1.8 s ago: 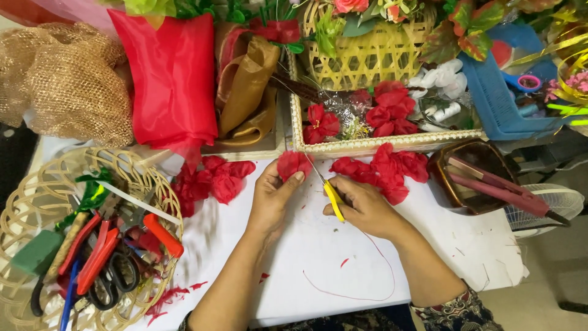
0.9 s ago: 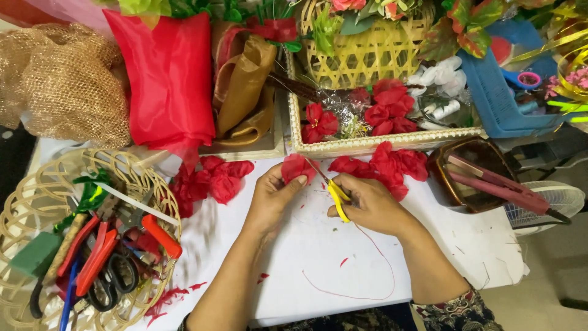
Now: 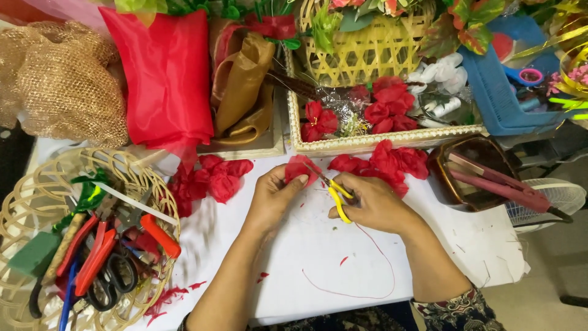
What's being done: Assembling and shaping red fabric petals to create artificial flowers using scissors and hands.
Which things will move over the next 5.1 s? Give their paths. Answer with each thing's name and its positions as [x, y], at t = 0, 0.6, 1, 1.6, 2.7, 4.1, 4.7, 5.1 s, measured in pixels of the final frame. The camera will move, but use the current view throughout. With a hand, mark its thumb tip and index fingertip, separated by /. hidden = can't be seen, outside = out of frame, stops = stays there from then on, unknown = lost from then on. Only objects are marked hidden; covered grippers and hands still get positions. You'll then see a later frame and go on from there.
red fabric petal: [300, 169] [298, 169] [300, 171] [297, 169] [300, 172] [305, 182] stops
left hand: [309, 176]/[310, 172] [308, 172]/[309, 172] [309, 172]/[312, 175] [299, 167]/[303, 162] [302, 169]/[305, 163] [310, 176]/[312, 173] stops

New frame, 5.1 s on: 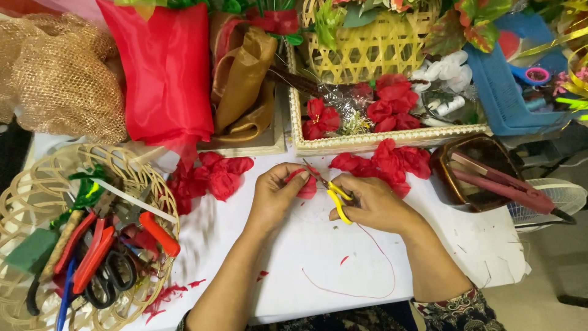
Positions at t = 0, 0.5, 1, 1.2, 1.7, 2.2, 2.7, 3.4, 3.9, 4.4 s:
yellow-handled scissors: [332, 189] [332, 189] [332, 191] [333, 191] [333, 193] [334, 194] [335, 196] [339, 196] [342, 184] [357, 168]
red fabric petal: [304, 183] [303, 182] [301, 184] [300, 184] [300, 185] [301, 187] [301, 189] [302, 191] [303, 184] [309, 170]
left hand: [311, 176]/[314, 174] [310, 176]/[313, 173] [310, 177]/[312, 172] [310, 176]/[312, 172] [309, 178]/[311, 174] [309, 179]/[311, 178] [309, 184]/[311, 182] [310, 187]/[312, 185] [307, 178]/[312, 172] [304, 178]/[306, 147]
right hand: [334, 215]/[330, 194] [343, 209]/[332, 193] [335, 215]/[330, 195] [341, 212]/[332, 195] [336, 218]/[333, 199] [339, 216]/[335, 200] [344, 219]/[338, 204] [352, 215]/[343, 204] [342, 207]/[338, 191] [339, 187]/[343, 163]

